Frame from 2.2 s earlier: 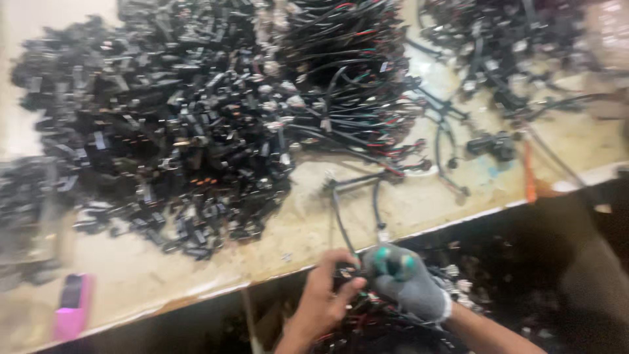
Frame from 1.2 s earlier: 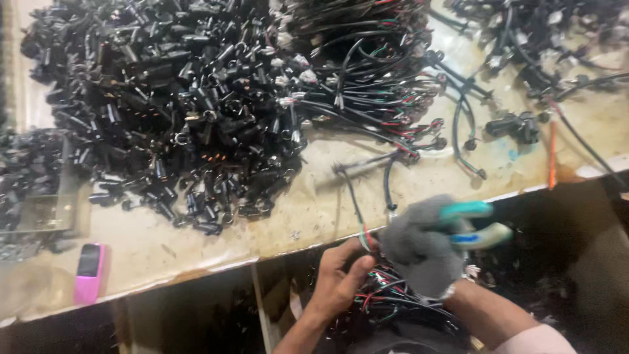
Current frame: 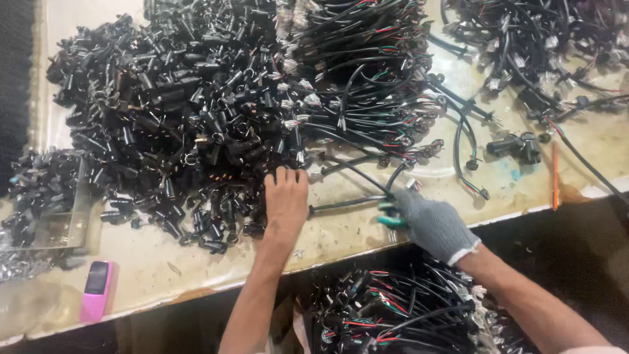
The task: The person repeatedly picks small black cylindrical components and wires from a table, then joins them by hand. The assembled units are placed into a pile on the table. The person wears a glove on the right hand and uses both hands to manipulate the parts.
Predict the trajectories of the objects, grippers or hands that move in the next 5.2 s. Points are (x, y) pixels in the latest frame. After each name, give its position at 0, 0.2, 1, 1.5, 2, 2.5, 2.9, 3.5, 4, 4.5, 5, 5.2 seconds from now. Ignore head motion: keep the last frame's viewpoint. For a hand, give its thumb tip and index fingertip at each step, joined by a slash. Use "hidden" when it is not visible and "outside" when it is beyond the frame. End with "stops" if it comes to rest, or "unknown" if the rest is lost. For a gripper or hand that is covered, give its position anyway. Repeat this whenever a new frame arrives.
teal-handled pliers: (391, 214) (414, 203) (408, 250) (472, 241) (379, 174) (399, 235) (408, 226) (424, 221) (411, 245) (461, 221) (423, 221) (421, 227)
black cable with colored leads: (360, 173) (369, 164) (345, 220) (340, 224) (404, 281) hidden hidden hidden hidden hidden hidden hidden
black cylindrical switch: (286, 169) (276, 181) (371, 272) (361, 271) (351, 282) hidden hidden hidden hidden hidden hidden hidden
black cable with colored leads: hidden hidden (342, 144) (342, 144) (335, 141) (352, 199) (356, 192) (365, 190) (345, 214) (346, 238) hidden hidden
black cylindrical switch: hidden hidden hidden hidden hidden (274, 191) (287, 200) (317, 216) (364, 267) (364, 282) hidden hidden
black cable with colored leads: (349, 204) (349, 204) (349, 204) (349, 204) (349, 204) (349, 204) (349, 204) (349, 204) (349, 204) (349, 204) (362, 214) (362, 214)
left hand: (302, 190)/(298, 177) (285, 182)/(285, 170) (379, 275)/(377, 262) (374, 275)/(375, 262) (369, 322)/(373, 275) (290, 209)/(282, 196) (300, 206)/(290, 194) (327, 220)/(326, 203) (373, 263)/(373, 249) (379, 288)/(375, 256) (278, 215)/(287, 195) (281, 209)/(272, 195)
right hand: (401, 223)/(400, 195) (409, 207)/(411, 185) (388, 271)/(386, 264) (415, 254)/(418, 261) (384, 181)/(381, 169) (417, 238)/(408, 226) (408, 229)/(408, 208) (413, 229)/(420, 224) (387, 265)/(385, 258) (419, 255)/(429, 251) (435, 220)/(421, 206) (428, 220)/(426, 214)

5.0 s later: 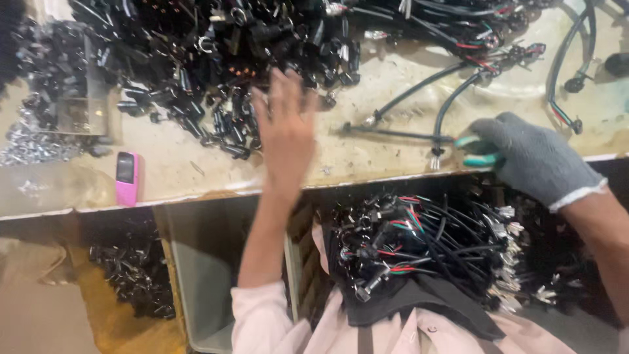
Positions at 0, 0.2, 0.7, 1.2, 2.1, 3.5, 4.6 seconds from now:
teal-handled pliers: (476, 150) (472, 158) (496, 187) (479, 209) (425, 52) (459, 154) (499, 194)
black cable with colored leads: (405, 135) (406, 136) (393, 129) (372, 166) (447, 214) hidden hidden
black cylindrical switch: hidden hidden (398, 189) (400, 204) (375, 207) hidden hidden
bunch of black cables: (432, 18) (432, 18) (432, 18) (432, 18) (425, 2) (440, 48) (440, 48)
black cable with colored leads: hidden hidden hidden hidden hidden (412, 124) (383, 149)
black cylindrical switch: hidden hidden hidden hidden hidden (322, 203) (384, 201)
left hand: (306, 125)/(319, 102) (310, 117)/(301, 100) (410, 202)/(414, 187) (412, 206)/(410, 183) (376, 230)/(392, 198) (356, 204)/(325, 179) (402, 202)/(403, 187)
right hand: (490, 150)/(478, 133) (484, 150)/(484, 143) (459, 178)/(460, 177) (437, 189)/(442, 172) (433, 51)/(444, 32) (473, 143)/(471, 118) (438, 183)/(436, 191)

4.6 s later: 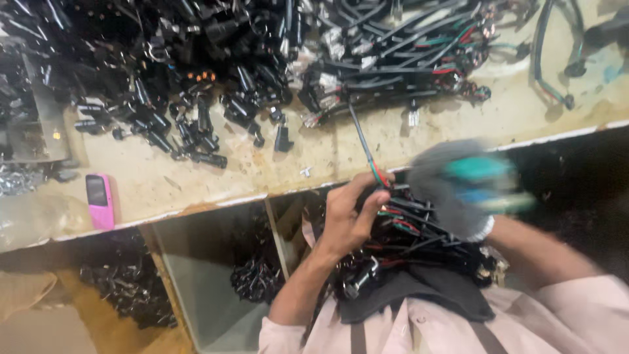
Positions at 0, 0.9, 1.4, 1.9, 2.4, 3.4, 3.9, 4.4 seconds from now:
teal-handled pliers: (484, 184) (434, 52) (437, 84) (420, 128) (423, 158) (537, 169) outside (383, 24)
black cable with colored leads: (363, 143) (405, 187) (405, 187) hidden hidden hidden hidden hidden
black cable with colored leads: hidden hidden hidden (385, 94) (396, 106) (382, 140) (456, 98) (459, 282)
black cylindrical switch: (282, 138) (282, 138) (283, 132) (322, 172) (367, 190) (390, 187) (494, 145) hidden
left hand: (387, 196)/(387, 180) (320, 193)/(307, 177) (292, 155)/(270, 140) (304, 172)/(317, 151) (375, 191)/(374, 171) (407, 187)/(408, 174) (507, 180)/(517, 156) (382, 278)/(399, 267)
right hand: (421, 177)/(420, 185) (452, 40)/(454, 21) (459, 92)/(455, 68) (434, 118)/(436, 99) (427, 151)/(435, 139) (464, 171)/(479, 164) outside outside

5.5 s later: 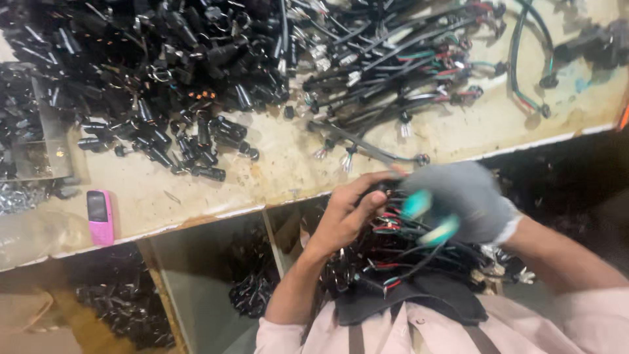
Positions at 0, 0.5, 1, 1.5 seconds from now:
teal-handled pliers: (429, 217) (522, 189) (443, 153) (447, 138)
black cable with colored leads: (362, 146) (353, 165) (393, 193) (393, 193)
black cylindrical switch: (381, 188) (378, 216) hidden hidden
left hand: (379, 198)/(390, 182) (397, 217)/(396, 194) (287, 116)/(292, 99) (297, 168)/(276, 147)
right hand: (417, 200)/(408, 182) (461, 195)/(469, 196) (462, 130)/(454, 127) (460, 144)/(461, 120)

